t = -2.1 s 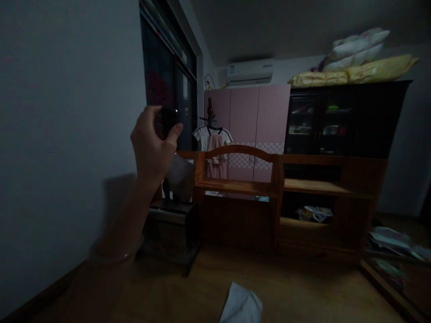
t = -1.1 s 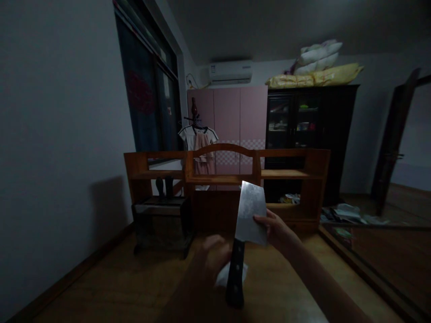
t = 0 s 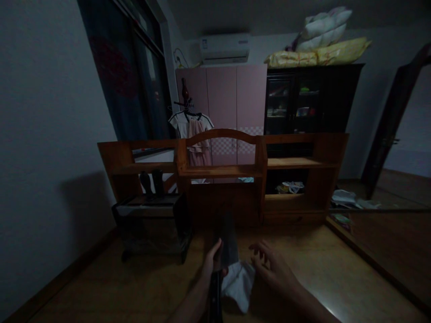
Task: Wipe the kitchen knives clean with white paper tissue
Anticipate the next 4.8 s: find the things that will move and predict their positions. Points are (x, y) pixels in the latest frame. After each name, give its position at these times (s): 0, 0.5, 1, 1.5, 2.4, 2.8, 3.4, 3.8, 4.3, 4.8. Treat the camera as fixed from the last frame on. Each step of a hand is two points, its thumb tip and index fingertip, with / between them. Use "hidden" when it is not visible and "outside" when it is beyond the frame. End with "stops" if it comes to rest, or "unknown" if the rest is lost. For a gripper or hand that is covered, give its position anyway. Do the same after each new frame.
steel cleaver with black handle: (226, 257) (221, 254) (228, 264) (237, 277) (247, 294) (243, 289) (242, 287) (238, 281) (232, 275) (238, 281)
white paper tissue: (239, 284) (235, 276) (273, 244) (272, 243) (276, 249) (260, 244) (258, 245) (254, 249) (242, 264) (256, 244)
right hand: (254, 261)/(250, 255) (242, 299)/(230, 289) (280, 236)/(276, 239) (273, 237)/(270, 239) (269, 240)/(266, 242) (262, 262)/(251, 245) (266, 257)/(249, 239) (259, 263)/(245, 243) (250, 285)/(235, 260) (259, 259)/(249, 239)

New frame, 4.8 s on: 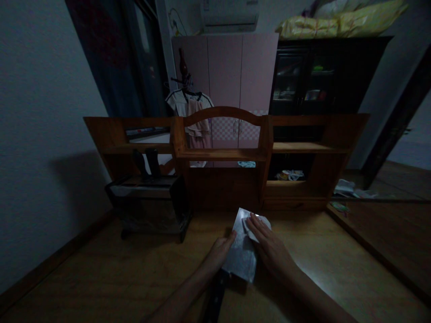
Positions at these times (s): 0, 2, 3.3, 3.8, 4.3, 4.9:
steel cleaver with black handle: (236, 259) (230, 242) (231, 252) (229, 250) (228, 248) (235, 254)
white paper tissue: (257, 227) (237, 246) (247, 235) (238, 247) (244, 249) (257, 233)
left hand: (236, 231)/(243, 248) (228, 224)/(237, 239) (225, 223)/(238, 238) unknown
right hand: (258, 241)/(249, 222) (241, 274)/(224, 261) (248, 257)/(236, 237) (244, 278)/(224, 253) (256, 276)/(235, 269) (264, 254)/(248, 245)

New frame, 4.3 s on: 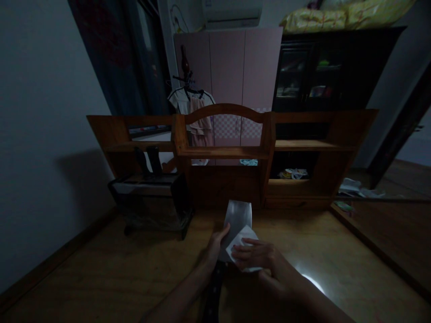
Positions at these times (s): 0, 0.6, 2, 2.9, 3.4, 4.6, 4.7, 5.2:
steel cleaver with black handle: (228, 246) (235, 252) hidden (241, 270) stops
white paper tissue: (244, 248) (257, 232) (254, 228) (257, 226) stops
right hand: (256, 275)/(235, 267) (264, 253)/(249, 243) (252, 248)/(241, 226) unknown

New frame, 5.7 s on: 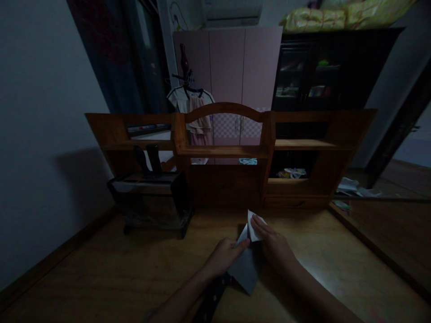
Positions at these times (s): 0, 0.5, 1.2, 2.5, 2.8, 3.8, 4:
white paper tissue: (256, 226) (257, 227) (258, 227) (264, 230) (263, 230) (259, 226) (259, 226)
right hand: (269, 240)/(251, 219) (269, 241)/(252, 221) (269, 240)/(253, 222) (272, 242)/(259, 226) (272, 243)/(257, 225) (266, 240)/(254, 222) (266, 241)/(254, 222)

